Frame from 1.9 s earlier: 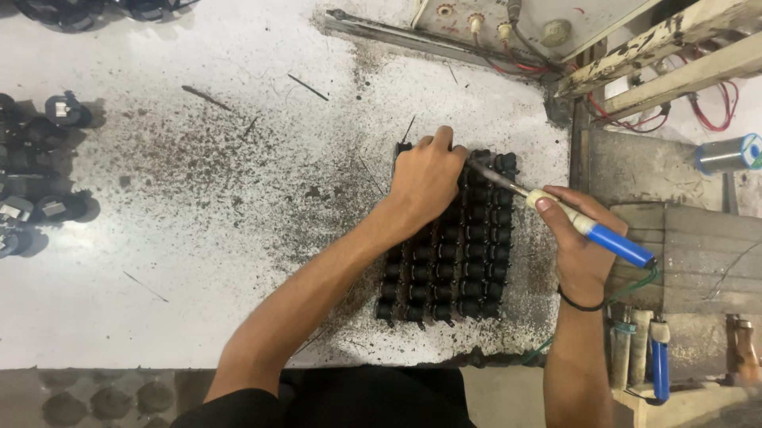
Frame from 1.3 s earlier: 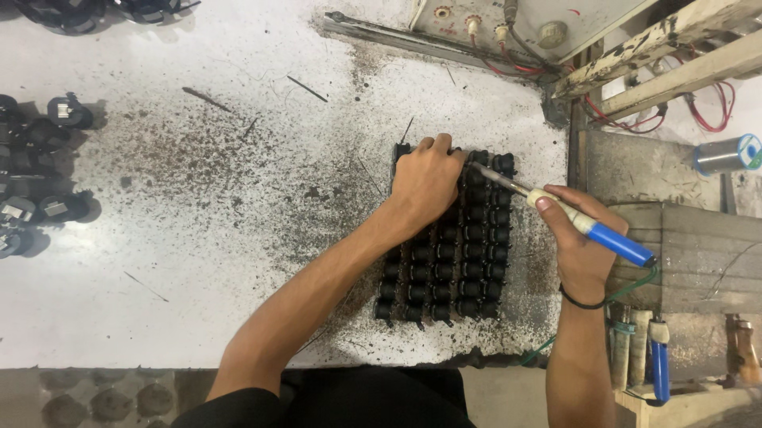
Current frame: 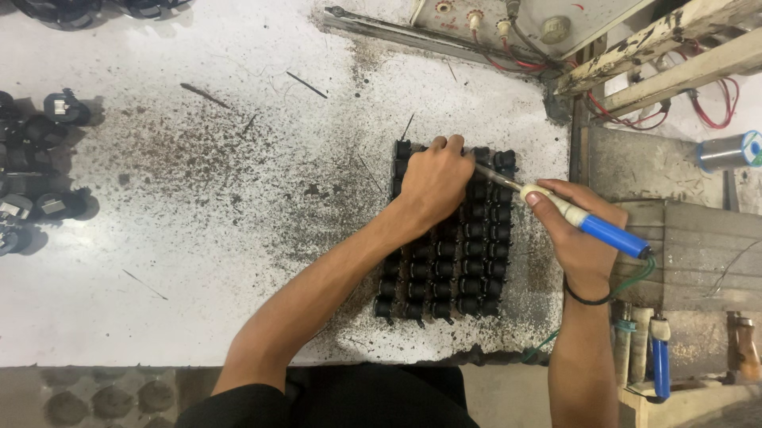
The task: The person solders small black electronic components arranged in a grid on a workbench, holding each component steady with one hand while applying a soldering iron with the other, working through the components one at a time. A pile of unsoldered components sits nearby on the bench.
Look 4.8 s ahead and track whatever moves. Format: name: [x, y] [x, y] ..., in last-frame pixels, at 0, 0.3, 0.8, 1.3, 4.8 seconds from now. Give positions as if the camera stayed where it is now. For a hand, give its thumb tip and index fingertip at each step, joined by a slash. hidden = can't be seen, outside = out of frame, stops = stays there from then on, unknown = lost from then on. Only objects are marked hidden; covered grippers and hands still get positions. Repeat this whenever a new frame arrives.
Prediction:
blue-handled soldering iron: [562, 207] [562, 205] [624, 323] outside hidden
length of thin solder wire: hidden hidden [489, 146] hidden [337, 412]
left hand: [453, 171]/[461, 161] [455, 164]/[459, 155] [480, 153]/[477, 150] [502, 386]/[504, 383] [464, 401]/[461, 397]
right hand: [531, 196]/[542, 179] [531, 193]/[542, 179] [627, 316]/[645, 304] outside outside

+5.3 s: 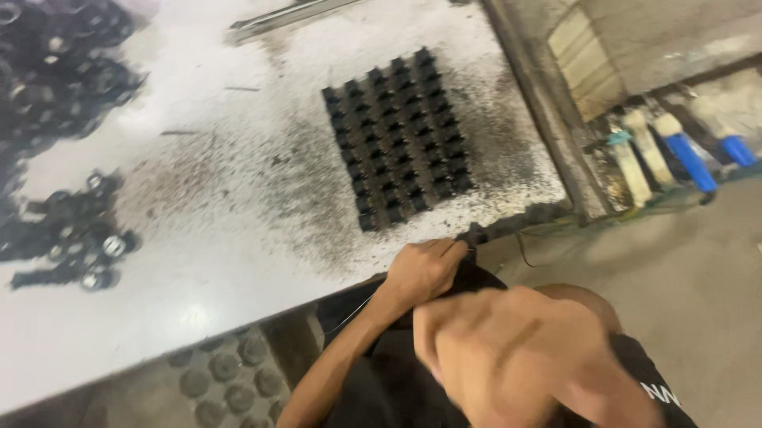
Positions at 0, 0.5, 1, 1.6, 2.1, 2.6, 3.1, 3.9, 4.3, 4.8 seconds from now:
cream-handled soldering iron with teal collar: [619, 138] [624, 138] [621, 137] [622, 139] [622, 140] [645, 183] [464, 197] [484, 217] [477, 256] [467, 256]
length of thin solder wire: [361, 310] hidden hidden [356, 317] [353, 319] [396, 279] [447, 232] [396, 232] [374, 204] [379, 208]
left hand: [455, 263]/[454, 256] [468, 254]/[469, 248] [462, 260]/[461, 255] [456, 265]/[458, 259] [463, 265]/[458, 263] [463, 263]/[462, 258] [467, 236]/[475, 231] [387, 236]/[393, 228] [360, 221]/[367, 197] [370, 228]/[373, 205]
right hand: [613, 395]/[502, 423] [637, 169]/[657, 158] [629, 169]/[636, 157] [627, 168]/[641, 153] [623, 166]/[644, 153] [647, 213]/[666, 203] [482, 235]/[489, 216] [483, 217]/[474, 186] [461, 249]/[463, 230] [448, 246]/[456, 230]

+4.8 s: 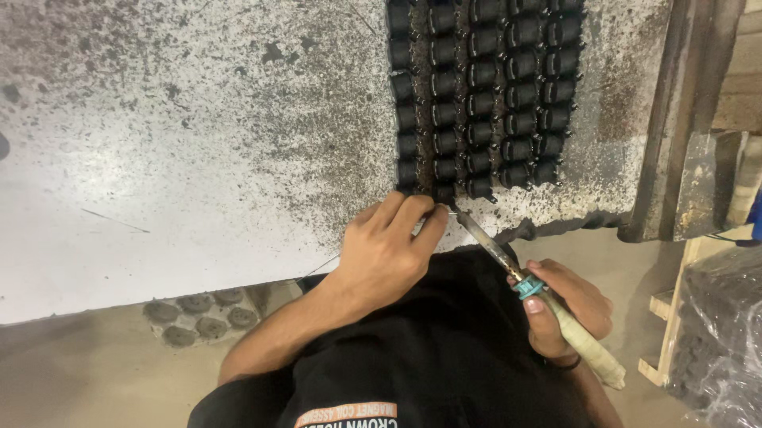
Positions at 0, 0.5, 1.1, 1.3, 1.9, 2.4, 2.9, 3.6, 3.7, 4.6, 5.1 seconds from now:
cream-handled soldering iron with teal collar: [530, 287] [529, 286] [565, 258] [551, 259] [529, 248] [565, 226] [544, 218] [565, 198] [564, 198] [550, 184] [557, 160]
length of thin solder wire: [449, 212] [453, 207] [460, 198] [453, 174] [458, 174] [446, 154] [455, 150] [471, 113] [458, 116] [461, 123] [454, 90]
left hand: [425, 233]/[442, 207] [431, 235]/[446, 207] [427, 215]/[446, 196] [427, 200]/[448, 162] [444, 207]/[448, 179] [411, 185]/[425, 150] [440, 170]/[445, 147] [435, 129]/[451, 90] [437, 129]/[446, 102] [436, 147]/[453, 116] [422, 115]/[438, 86]
right hand: [531, 294]/[537, 263] [533, 293]/[541, 264] [587, 275]/[580, 241] [565, 270]/[564, 242] [525, 250]/[538, 223] [586, 235]/[579, 206] [551, 221]/[556, 192] [586, 203]/[581, 177] [581, 209]/[576, 181] [554, 183]/[559, 154] [574, 167]/[578, 139]

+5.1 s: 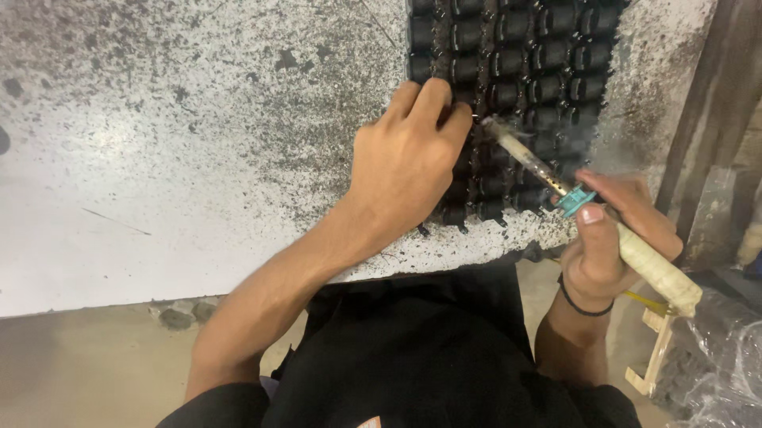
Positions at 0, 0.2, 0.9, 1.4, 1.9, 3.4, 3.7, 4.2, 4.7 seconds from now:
cream-handled soldering iron with teal collar: [575, 200] [568, 196] [576, 197] [593, 204] [627, 196] [559, 161] [606, 144] [583, 123] [583, 114]
length of thin solder wire: [474, 117] [477, 118] [488, 118] [501, 122] [579, 224] [489, 80] [535, 0] [483, 47] [484, 47]
left hand: [439, 140]/[458, 112] [445, 141]/[461, 121] [460, 136]/[482, 118] [469, 143]/[495, 123] [566, 235]/[596, 181] [458, 111]/[486, 80] [476, 37]/[513, 5] [448, 77]/[466, 55] [452, 78]/[473, 46]
right hand: [593, 211]/[600, 180] [576, 206]/[586, 171] [576, 206]/[592, 172] [583, 213]/[608, 181] [644, 216]/[639, 173] [562, 182]/[581, 140] [629, 147]/[629, 117] [585, 127]/[601, 95] [599, 129]/[617, 95]

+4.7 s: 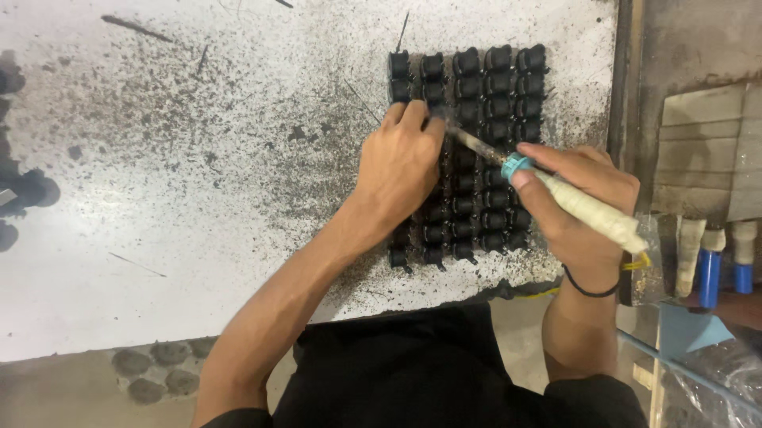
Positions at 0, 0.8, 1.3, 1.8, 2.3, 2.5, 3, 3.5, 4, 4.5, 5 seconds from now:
cream-handled soldering iron with teal collar: [516, 168] [521, 142] [548, 135] [525, 111] [515, 106] [514, 104] [516, 121] [480, 110] [469, 106] [489, 148] [473, 139]
length of thin solder wire: [445, 125] [444, 100] [448, 101] [440, 70] [448, 71] [449, 72] [381, 72] [404, 73] [407, 72] [398, 100] [408, 100]
left hand: [424, 145]/[437, 124] [421, 127]/[429, 111] [422, 128]/[432, 109] [412, 88]/[421, 76] [422, 88]/[429, 76] [428, 88]/[434, 69] [351, 78]/[371, 59] [383, 92]/[386, 85] [388, 91]/[392, 80] [377, 116]/[383, 104] [389, 123]/[395, 109]
right hand: [527, 178]/[535, 155] [526, 148]/[532, 128] [556, 137]/[557, 113] [538, 117]/[540, 92] [520, 109]/[526, 87] [515, 107]/[522, 85] [533, 123]/[531, 96] [487, 113]/[487, 92] [476, 108]/[476, 83] [499, 157]/[501, 133] [480, 144]/[483, 122]

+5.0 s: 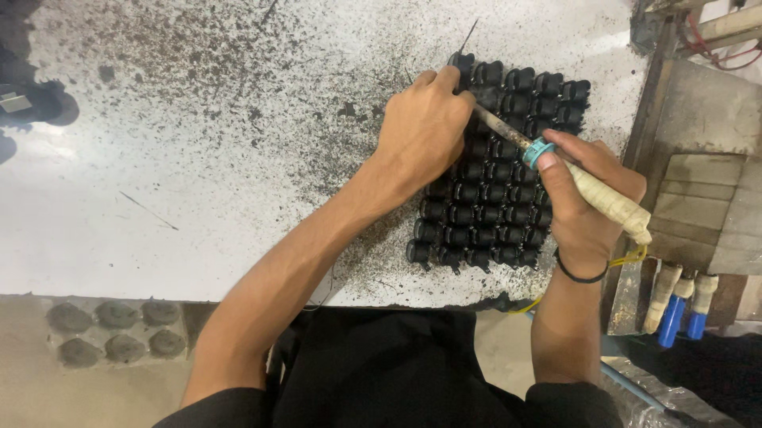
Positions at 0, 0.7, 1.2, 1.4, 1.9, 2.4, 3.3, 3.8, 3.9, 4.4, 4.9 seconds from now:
cream-handled soldering iron with teal collar: [538, 153] [548, 190] [529, 183] [526, 186] [544, 190] [526, 216] [552, 228] [522, 240] [515, 240] [520, 243] [519, 268]
length of thin solder wire: [473, 102] [457, 122] [462, 128] [461, 129] [462, 126] [455, 156] [448, 148] [453, 179] [453, 178] [456, 180] [447, 204]
left hand: [447, 120]/[457, 108] [434, 129]/[443, 119] [440, 143]/[444, 135] [440, 145]/[444, 134] [442, 135]/[445, 127] [432, 164]/[438, 156] [434, 165]/[436, 155] [436, 191]/[439, 184] [437, 197]/[439, 187] [439, 191]/[441, 180] [430, 213]/[436, 202]
right hand: [544, 159]/[552, 139] [562, 195]/[567, 169] [533, 188]/[543, 171] [529, 189]/[539, 172] [555, 195]/[563, 175] [537, 222]/[539, 201] [556, 233]/[562, 209] [527, 247]/[534, 223] [518, 248]/[530, 224] [529, 255]/[543, 228] [526, 278]/[532, 250]

